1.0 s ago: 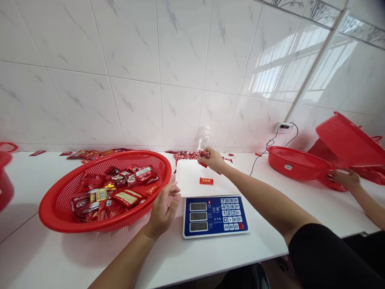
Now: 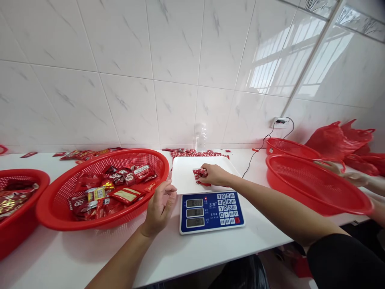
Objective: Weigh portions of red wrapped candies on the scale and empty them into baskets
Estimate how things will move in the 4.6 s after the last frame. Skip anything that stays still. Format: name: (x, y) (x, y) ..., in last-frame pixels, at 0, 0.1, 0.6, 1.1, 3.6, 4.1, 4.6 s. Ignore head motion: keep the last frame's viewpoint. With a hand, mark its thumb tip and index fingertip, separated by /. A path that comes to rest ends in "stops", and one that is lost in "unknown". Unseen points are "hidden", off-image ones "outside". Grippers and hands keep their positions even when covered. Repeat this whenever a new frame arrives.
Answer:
handful of small red candies: (199, 173) (201, 170) (265, 144) hidden hidden hidden hidden
left hand: (173, 195)/(172, 182) (173, 195)/(172, 182) (173, 193)/(171, 180) (180, 191)/(181, 183) (106, 191)/(110, 182) (117, 169)/(113, 157) (116, 175)/(124, 169)
right hand: (199, 181)/(203, 175) (201, 177)/(205, 172) (261, 149)/(267, 144) (263, 158)/(267, 153) unknown

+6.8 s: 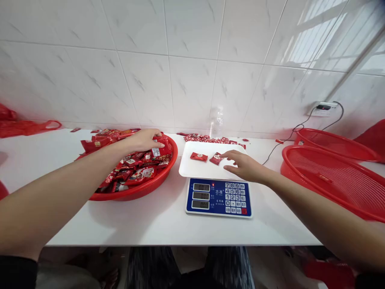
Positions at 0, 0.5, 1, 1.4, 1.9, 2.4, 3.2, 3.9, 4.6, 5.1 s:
red candy packet with gold label: (161, 140) (204, 143) (204, 152) (204, 154) (201, 153) (203, 152) (206, 151) stops
large red packet with cream panel: hidden hidden hidden hidden (159, 139) (187, 163) (154, 155) (125, 148) stops
square red snack packet: hidden hidden hidden hidden (160, 127) (209, 148) hidden hidden hidden hidden
red candy with white pattern: hidden hidden hidden hidden hidden hidden (156, 165) (198, 167) stops
small dark red candy: hidden hidden hidden hidden hidden hidden hidden hidden (200, 151) (212, 169)
left hand: (164, 146)/(160, 143) (201, 145)/(202, 138) (148, 149)/(147, 146) (145, 150)/(145, 150) (155, 127)/(156, 132) (192, 149)/(192, 151) (142, 158)/(147, 156) (158, 155)/(153, 162) (177, 152)/(177, 151) (143, 163)/(147, 162)
right hand: (226, 166)/(219, 158) (206, 149)/(203, 146) (208, 162)/(202, 154) (207, 167)/(201, 158) (200, 159)/(196, 149) (215, 138)/(212, 143) (156, 173)/(154, 168) (207, 173)/(193, 166) (202, 150)/(202, 153) (211, 161)/(208, 157)

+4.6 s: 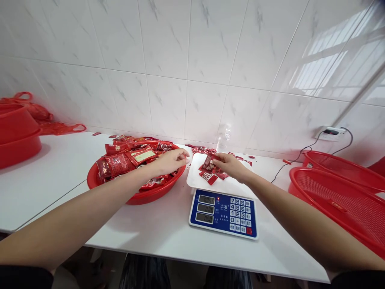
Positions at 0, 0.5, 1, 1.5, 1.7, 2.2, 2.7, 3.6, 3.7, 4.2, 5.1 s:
small dark red candy: (210, 162) (219, 181) hidden hidden hidden hidden hidden hidden hidden hidden hidden
red and white checkered candy: hidden hidden hidden hidden (174, 163) (218, 174) (219, 174) (211, 174) stops
left hand: (190, 161)/(189, 160) (157, 168)/(160, 167) (158, 171)/(163, 164) (158, 155)/(162, 153) (175, 159)/(178, 156) (210, 174)/(209, 175) (205, 179)/(209, 174) (189, 193)/(194, 184) stops
right hand: (213, 161)/(212, 164) (220, 173)/(216, 168) (214, 185)/(208, 182) (213, 188)/(206, 183) (215, 183)/(209, 178) (231, 184)/(224, 176) (222, 181)/(218, 172) (212, 174)/(210, 166) (203, 176)/(202, 165) (198, 181)/(195, 170) (220, 182)/(217, 162)

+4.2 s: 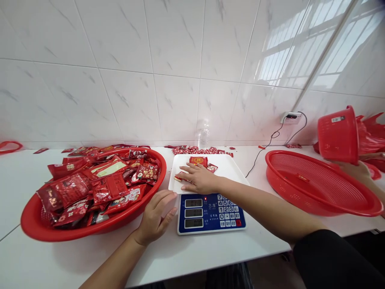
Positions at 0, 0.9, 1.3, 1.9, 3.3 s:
left hand: (172, 207)/(177, 195) (170, 207)/(176, 196) (170, 206)/(175, 197) (169, 207)/(175, 197) (172, 210)/(179, 205)
right hand: (182, 190)/(177, 177) (205, 185)/(200, 163) (202, 183)/(197, 168) (204, 178)/(200, 173) (247, 202)/(248, 212)

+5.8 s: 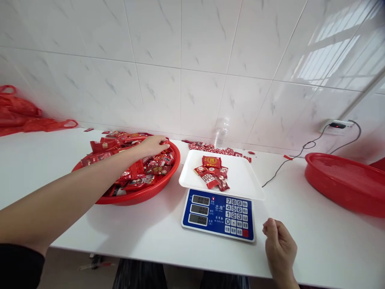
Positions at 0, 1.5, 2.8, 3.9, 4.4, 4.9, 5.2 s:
left hand: (169, 148)/(166, 149) (173, 154)/(176, 147) (152, 161)/(156, 156) unknown
right hand: (269, 222)/(263, 229) (234, 204)/(231, 201) (168, 172)/(166, 162) (188, 174)/(184, 169) (197, 166)/(194, 162) (224, 161)/(222, 157) (230, 174)/(227, 167)

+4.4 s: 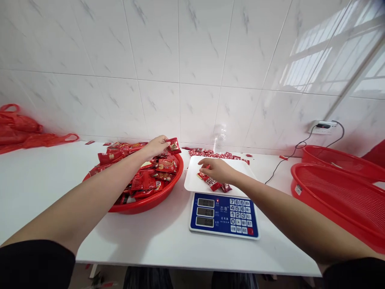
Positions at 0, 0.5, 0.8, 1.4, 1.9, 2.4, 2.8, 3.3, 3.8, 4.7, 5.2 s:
small red packet with white print: (225, 173) (225, 173) (225, 173) hidden hidden (233, 164) (189, 153) hidden hidden hidden hidden
right hand: (201, 169)/(198, 165) (226, 163)/(223, 159) (231, 175)/(228, 169) (229, 181)/(225, 174) (230, 178)/(223, 172) (236, 165)/(232, 164) (196, 153)/(190, 150) (222, 178)/(217, 171) (220, 185)/(213, 181) (234, 172)/(229, 166) (232, 178)/(227, 172)

